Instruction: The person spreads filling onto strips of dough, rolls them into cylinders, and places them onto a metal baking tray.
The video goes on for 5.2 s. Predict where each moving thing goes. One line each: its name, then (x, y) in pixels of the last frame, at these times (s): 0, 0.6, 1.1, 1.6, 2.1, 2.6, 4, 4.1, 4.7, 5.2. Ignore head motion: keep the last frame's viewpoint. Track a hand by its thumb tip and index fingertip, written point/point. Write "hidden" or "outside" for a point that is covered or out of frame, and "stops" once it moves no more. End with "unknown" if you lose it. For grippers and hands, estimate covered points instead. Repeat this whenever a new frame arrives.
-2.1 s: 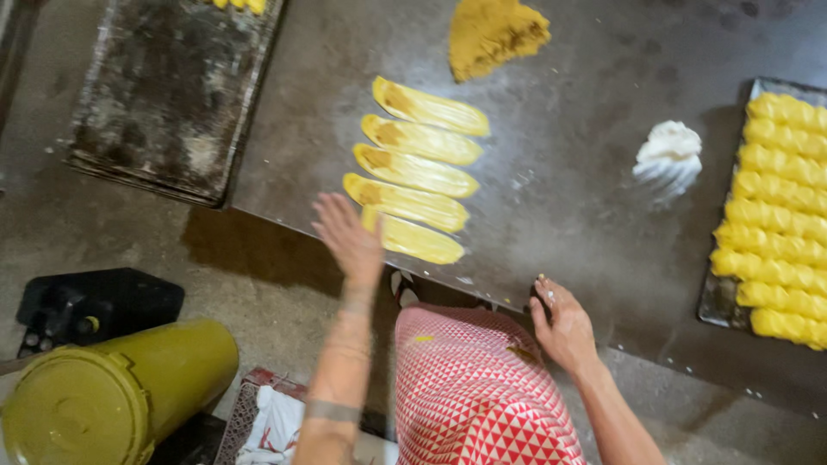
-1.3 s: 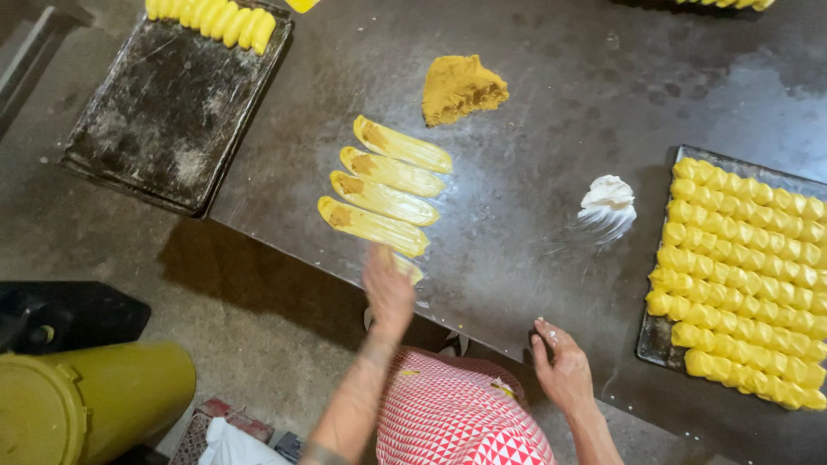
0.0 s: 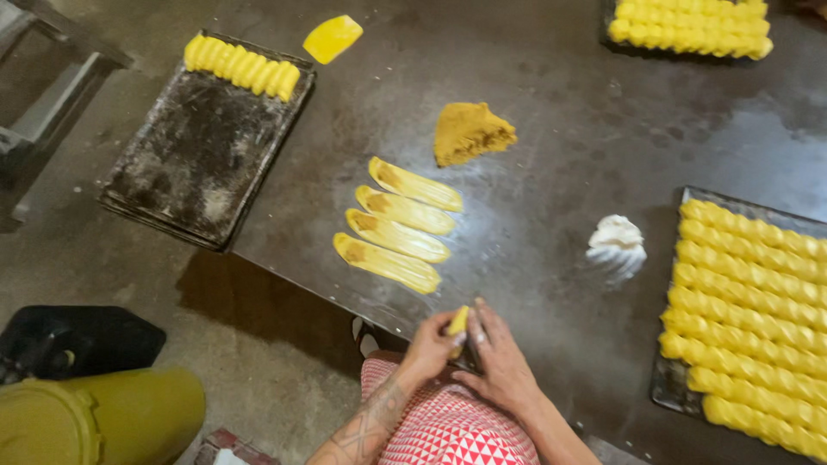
yellow dough piece with filling: (457, 325) (364, 203) (319, 85) (307, 81) stops
yellow dough piece with filling: (386, 264) (386, 264) (386, 264) (386, 264) (386, 264) (402, 266) (427, 264) (425, 264) (442, 279) (197, 106)
left hand: (461, 335)/(456, 313) (369, 216)/(366, 201) (330, 103)/(312, 71) (346, 172)/(333, 146) (385, 256)/(358, 229) (382, 251)/(347, 228) (433, 264)/(405, 243) (427, 260)/(397, 238) (442, 290)/(435, 266) (213, 123)/(201, 108)
right hand: (459, 374)/(473, 312) (393, 289)/(419, 238) (411, 314)/(445, 288) (427, 312)/(456, 287) (496, 348)/(520, 320) (542, 363)/(559, 332) (543, 362)/(554, 337) (548, 362)/(559, 336) (522, 337)/(533, 313) (438, 284)/(452, 265)

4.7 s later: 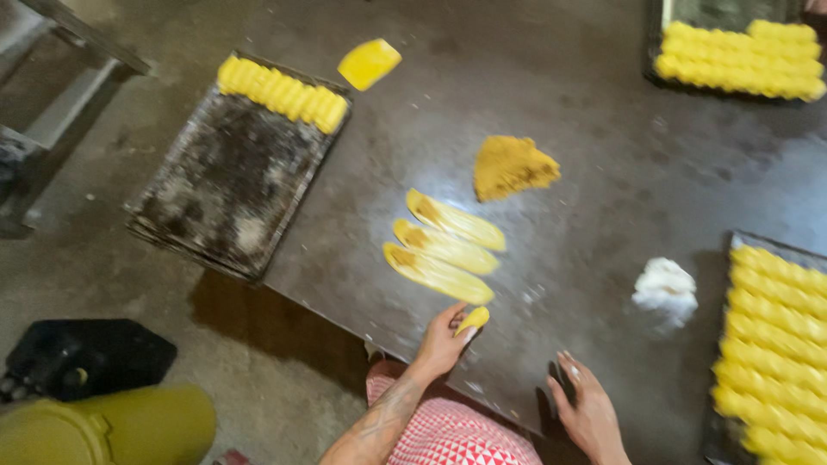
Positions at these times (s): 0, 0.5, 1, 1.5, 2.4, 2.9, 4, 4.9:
yellow dough piece with filling: (473, 320) (226, 138) (228, 105) (208, 93) stops
yellow dough piece with filling: (438, 274) (438, 274) (438, 274) (438, 274) (449, 270) (458, 271) (489, 282) (368, 262)
left hand: (470, 329)/(461, 302) (235, 149)/(222, 133) (224, 108)/(227, 116) (336, 190)/(329, 171) (448, 258)/(416, 234) (457, 267)/(433, 243) (504, 305)/(484, 268) (381, 271)/(389, 257)
right hand: (553, 382)/(563, 357) (467, 323)/(480, 304) (454, 327)/(473, 310) (466, 327)/(486, 310) (575, 391)/(591, 369) (577, 389)/(592, 368) (564, 383)/(577, 362) (355, 293)/(374, 234)

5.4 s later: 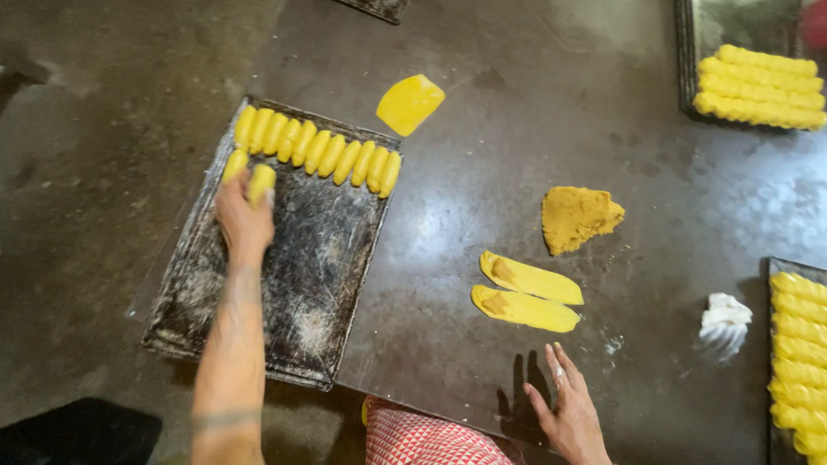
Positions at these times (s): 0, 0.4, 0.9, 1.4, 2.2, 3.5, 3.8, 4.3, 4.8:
yellow dough piece with filling: (261, 185) (249, 161) (242, 156) stops
yellow dough piece with filling: (525, 309) (525, 309) (525, 309) (498, 303) (543, 315) (588, 378) (557, 401) (301, 220) (255, 162)
left hand: (268, 191)/(247, 177) (258, 168)/(221, 147) (480, 283)/(448, 250) (468, 282)/(434, 260) (551, 318)/(528, 289) (590, 382)/(583, 357) (551, 397)/(550, 373) (309, 225)/(297, 209) (266, 173)/(216, 140)
right hand: (528, 389)/(551, 346) (537, 394)/(558, 357) (579, 415)/(597, 381) (674, 457)/(690, 425) outside/(693, 438) (620, 456)/(667, 404) (550, 428)/(562, 371) (506, 386)/(526, 336) (511, 387)/(532, 346)

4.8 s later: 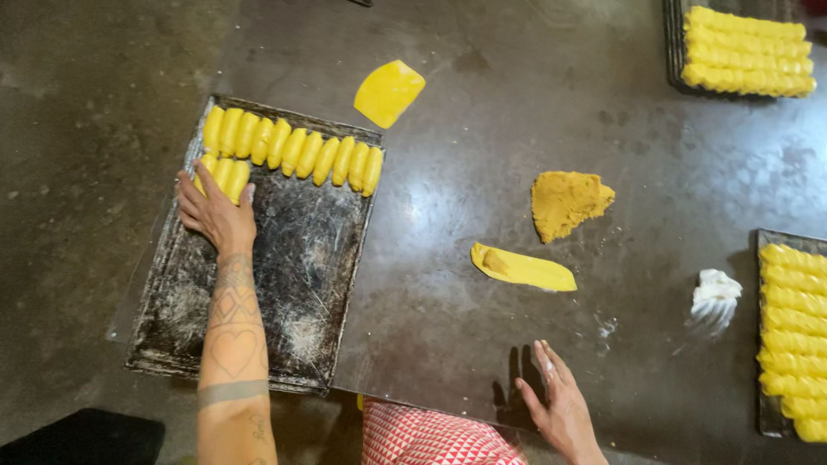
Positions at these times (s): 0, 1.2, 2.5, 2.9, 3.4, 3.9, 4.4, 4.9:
yellow dough piece with filling: (523, 269) (521, 269) (617, 282) (593, 290) (415, 295) (243, 168) (277, 174) (277, 174)
left hand: (251, 187)/(193, 161) (488, 250)/(458, 227) (603, 298)/(586, 267) (564, 281)/(552, 269) (402, 294)/(384, 267) (272, 180)/(234, 154) (573, 403)/(569, 375) outside/(673, 461)
right hand: (521, 383)/(539, 342) (686, 423)/(699, 390) (690, 420)/(699, 390) (676, 416)/(687, 387) (578, 392)/(583, 357) (538, 390)/(551, 356) (552, 409)/(571, 379) outside/(649, 442)

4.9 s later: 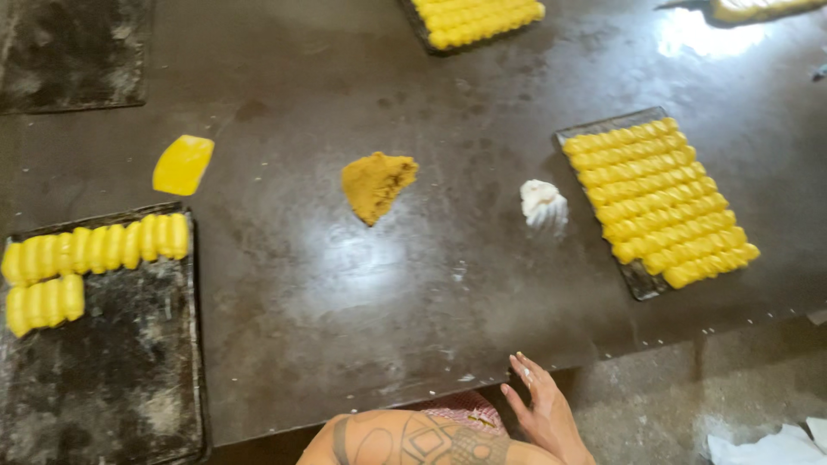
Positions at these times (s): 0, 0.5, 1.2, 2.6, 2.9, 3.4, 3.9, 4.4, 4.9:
plain yellow dough piece: hidden hidden (661, 267) (623, 274) (494, 312) (382, 390) (371, 263) stops
left hand: (547, 398)/(530, 362) (589, 429)/(579, 389) (567, 458)/(574, 416) (617, 273)/(624, 268) (490, 318)/(490, 298) (381, 396)/(369, 384) (378, 263)/(378, 261) (358, 261)/(358, 259) (347, 266)/(349, 265)
right hand: (507, 390)/(514, 358) (520, 388)/(529, 357) (465, 381)/(478, 347) (603, 401)/(618, 381) (525, 294)/(549, 258) (497, 250)/(528, 224) (370, 299)/(374, 249) (354, 302)/(379, 253) (362, 296)/(392, 246)

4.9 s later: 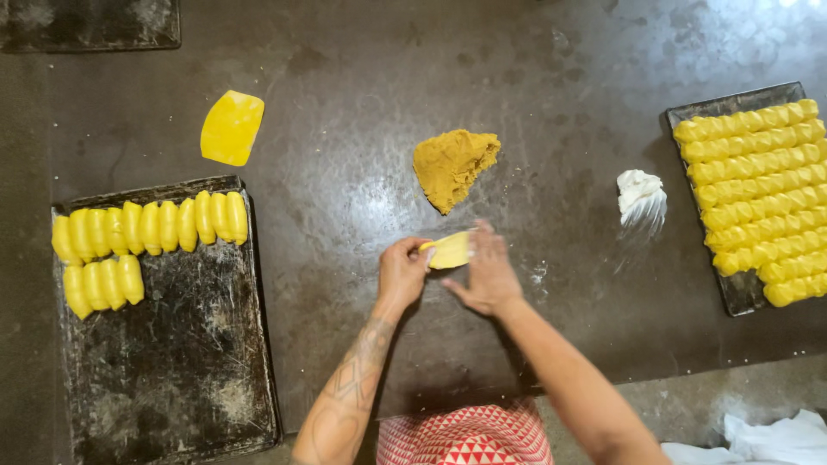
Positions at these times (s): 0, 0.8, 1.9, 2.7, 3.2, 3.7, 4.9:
plain yellow dough piece: (448, 251) (429, 242) (417, 244) stops
plain yellow dough piece: (778, 294) (778, 294) (714, 288) (457, 285) (443, 270) (446, 276) (431, 273)
left hand: (430, 251)/(429, 247) (377, 247)/(372, 231) (678, 291)/(700, 272) (450, 285)/(443, 277) (447, 275)/(440, 268) (415, 280)/(409, 271) (421, 275)/(418, 262)
right hand: (441, 281)/(476, 228) (512, 276)/(536, 241) (620, 339)/(650, 307) (518, 313)/(529, 261) (432, 323)/(454, 264) (396, 330)/(419, 272) (610, 358)/(637, 332)

